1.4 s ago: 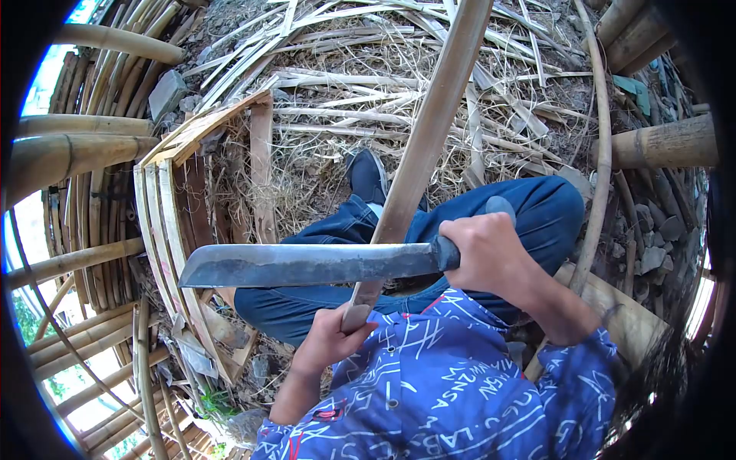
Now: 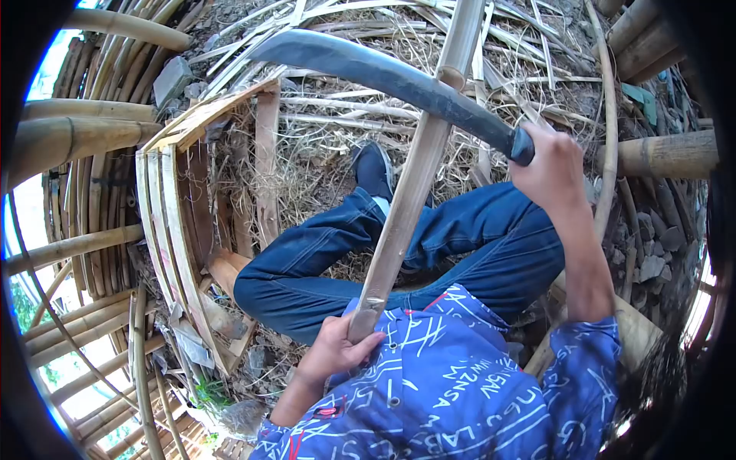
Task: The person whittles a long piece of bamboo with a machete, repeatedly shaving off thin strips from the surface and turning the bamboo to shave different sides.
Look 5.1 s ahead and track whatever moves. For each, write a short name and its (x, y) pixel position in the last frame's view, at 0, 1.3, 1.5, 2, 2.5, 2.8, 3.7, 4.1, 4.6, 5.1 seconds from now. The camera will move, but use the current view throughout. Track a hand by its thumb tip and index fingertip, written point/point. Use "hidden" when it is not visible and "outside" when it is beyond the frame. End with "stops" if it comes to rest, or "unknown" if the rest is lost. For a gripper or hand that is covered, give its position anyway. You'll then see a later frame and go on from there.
machete with dark handle: (408, 86) (463, 49) (351, 214) (397, 99) (385, 156) (356, 193) (372, 181) (383, 180) (403, 102) (387, 153)
long flat bamboo slat: (423, 155) (413, 147) (416, 147) (438, 157) (435, 139) (412, 138) (404, 147) (420, 145) (417, 155) (421, 129)
left hand: (381, 334)/(376, 320) (371, 329)/(359, 331) (378, 321)/(368, 317) (378, 346)/(375, 330) (374, 331)/(365, 327) (370, 325)/(357, 326) (362, 334)/(353, 331) (370, 334)/(362, 327) stops
right hand: (511, 152)/(520, 140) (538, 141)/(542, 131) (471, 226)/(476, 210) (525, 155)/(526, 140) (499, 206)/(505, 194) (467, 227)/(473, 211) (484, 194)/(492, 179) (487, 197)/(494, 181) (513, 148)/(515, 138) (493, 184)/(497, 169)

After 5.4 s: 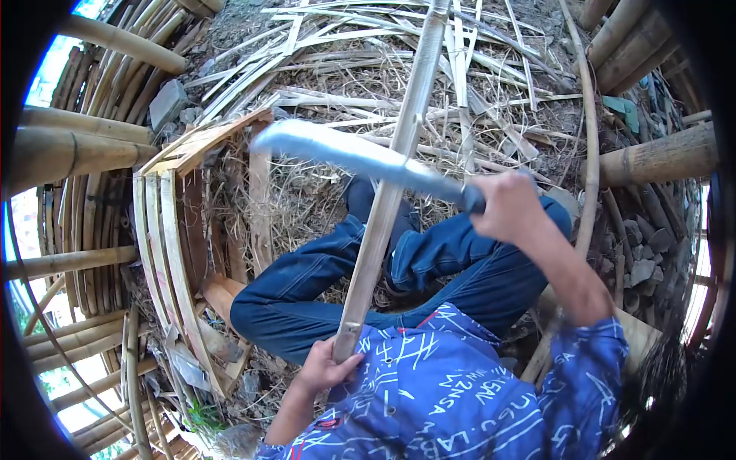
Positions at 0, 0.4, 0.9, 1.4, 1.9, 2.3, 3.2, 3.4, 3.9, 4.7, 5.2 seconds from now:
machete with dark handle: (385, 164) (388, 160) (384, 206) (392, 122) (423, 72) (407, 74) (397, 82) (377, 181) (371, 164) (407, 8) (426, 3)
long flat bamboo slat: (398, 161) (382, 175) (393, 171) (377, 178) (379, 176) (405, 172) (402, 172) (408, 159) (388, 178) (410, 166) (416, 166)
left hand: (361, 354)/(355, 347) (354, 355)/(350, 347) (347, 355)/(340, 349) (347, 366)/(340, 360) (345, 368)/(335, 362) (350, 369)/(342, 360) (350, 371)/(345, 358) (354, 367)/(349, 356) (351, 368)/(345, 360) (347, 379)/(343, 365) (344, 379)/(341, 367)
right hand: (482, 197)/(484, 183) (483, 191)/(485, 181) (482, 188)/(482, 177) (494, 149)/(493, 137) (516, 126)/(519, 119) (503, 119)/(504, 110) (499, 115)/(500, 104) (474, 161)/(474, 150) (477, 143)/(474, 134) (502, 51)/(501, 45) (515, 47)/(513, 39)

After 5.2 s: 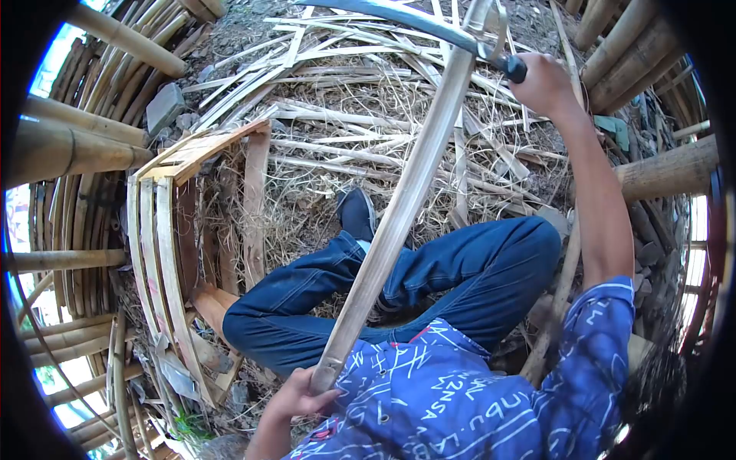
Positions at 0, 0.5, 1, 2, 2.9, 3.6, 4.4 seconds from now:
machete with dark handle: (431, 26) (454, 45) (479, 29) (473, 67) (448, 88) (465, 63) (531, 47)
long flat bamboo slat: (412, 186) (387, 191) (365, 181) (402, 174) (357, 159) (356, 153) (363, 132)
left hand: (339, 392)/(335, 379) (331, 396)/(326, 386) (326, 390)/(318, 380) (327, 399)/(324, 383) (315, 373)/(305, 371) (299, 380)/(288, 378) (335, 341)/(326, 332)
right hand: (513, 74)/(512, 66) (531, 104)/(531, 94) (552, 100)/(556, 96) (536, 131)/(537, 122) (522, 148)/(519, 138) (541, 126)/(545, 118) (551, 132)/(559, 137)

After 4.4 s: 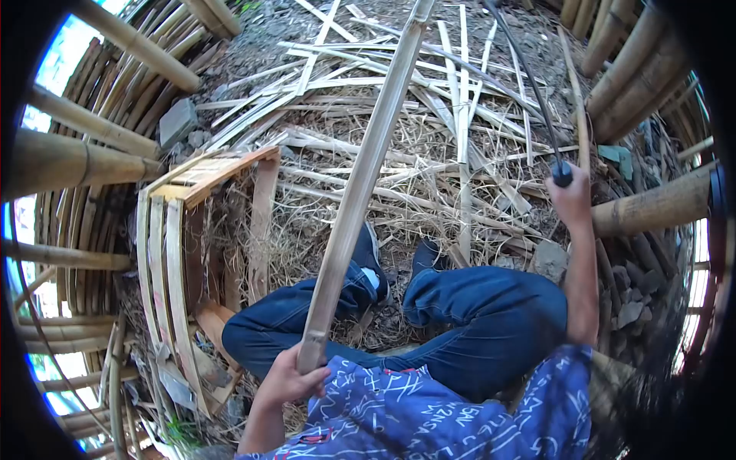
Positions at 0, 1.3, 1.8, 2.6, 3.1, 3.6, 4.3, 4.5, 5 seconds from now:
machete with dark handle: (534, 86) (380, 279) (382, 268) (460, 146) (385, 292) (388, 290) (395, 267) (386, 291) (385, 304)
long flat bamboo slat: (366, 172) (457, 159) (464, 169) (460, 189) (454, 180) (459, 185) (440, 183) (430, 181) (434, 184)
left hand: (330, 369)/(321, 360) (450, 337)/(442, 310) (454, 344)/(443, 321) (441, 370)/(437, 346) (447, 357)/(439, 328) (447, 355)/(444, 325) (440, 355)/(433, 328) (435, 350)/(426, 322) (441, 355)/(429, 327)
right hand: (550, 174)/(558, 178) (482, 284)/(484, 265) (486, 273)/(491, 258) (530, 209)/(531, 198) (485, 288)/(492, 270) (487, 280)/(494, 264) (495, 271)/(504, 256) (483, 285)/(489, 267) (484, 288)/(490, 270)

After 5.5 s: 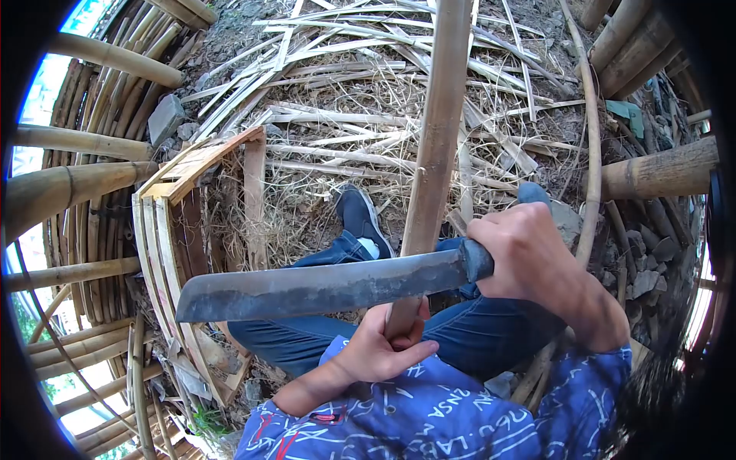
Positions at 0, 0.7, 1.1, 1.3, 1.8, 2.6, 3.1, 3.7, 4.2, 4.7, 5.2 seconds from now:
machete with dark handle: (359, 284) (365, 257) (363, 267) (364, 221) (370, 225) (357, 277) (363, 221) (446, 89) (365, 258) (373, 246) (410, 148)
long flat bamboo slat: (437, 149) (435, 150) (429, 150) (439, 151) (436, 149) (440, 147) (445, 152) (443, 158) (424, 139) (430, 142) (443, 157)
left hand: (437, 347)/(423, 317) (435, 341)/(428, 310) (432, 337)/(422, 303) (431, 342)/(423, 310) (429, 343)/(422, 314) (426, 341)/(420, 313) (425, 345)/(421, 313) (418, 351)/(409, 327) (419, 309)/(402, 291) (416, 305)/(406, 288) (418, 327)/(408, 310)
right hand: (480, 264)/(485, 245) (487, 255)/(491, 236) (480, 248)/(484, 231) (487, 226)/(492, 209) (487, 221)/(496, 208) (476, 267)/(478, 248) (483, 234)/(490, 218) (531, 164)/(536, 156) (475, 264)/(480, 246) (479, 260)/(483, 238) (510, 197)/(510, 182)

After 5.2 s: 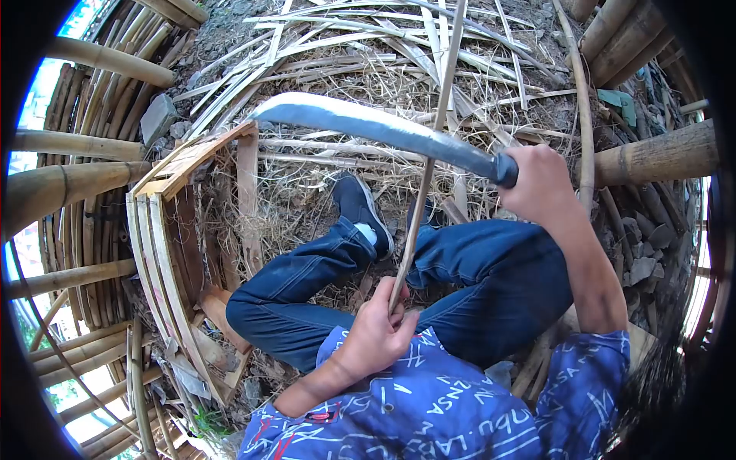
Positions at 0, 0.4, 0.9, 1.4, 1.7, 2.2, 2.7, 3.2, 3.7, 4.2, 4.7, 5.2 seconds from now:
machete with dark handle: (403, 133) (408, 132) (482, 60) (569, 56) (357, 254) (354, 258) (361, 251) (367, 237) (439, 77) (413, 98) (357, 227) (403, 117)
long flat bamboo slat: (435, 140) (433, 153) (430, 166) (441, 162) (442, 143) (428, 151) (423, 156) (417, 162) (420, 173) (430, 166) (437, 164) (429, 176)
left hand: (416, 312)/(405, 295) (407, 327)/(396, 309) (344, 362)/(336, 352) (345, 359)/(335, 349) (402, 334)/(393, 314) (408, 338)/(395, 314) (400, 338)/(387, 318) (388, 348)/(377, 327) (379, 367)/(370, 345) (382, 362)/(378, 333) (396, 361)/(394, 333) (390, 372)/(383, 348)
right hand: (503, 180)/(503, 165) (507, 176)/(506, 160) (552, 127)/(553, 122) (570, 122)/(575, 126) (476, 267)/(481, 247) (466, 267)/(471, 251) (474, 251)/(482, 232) (480, 233)/(492, 216) (535, 148)/(537, 138) (527, 178)/(532, 170) (479, 247)/(486, 228) (518, 175)/(526, 165)

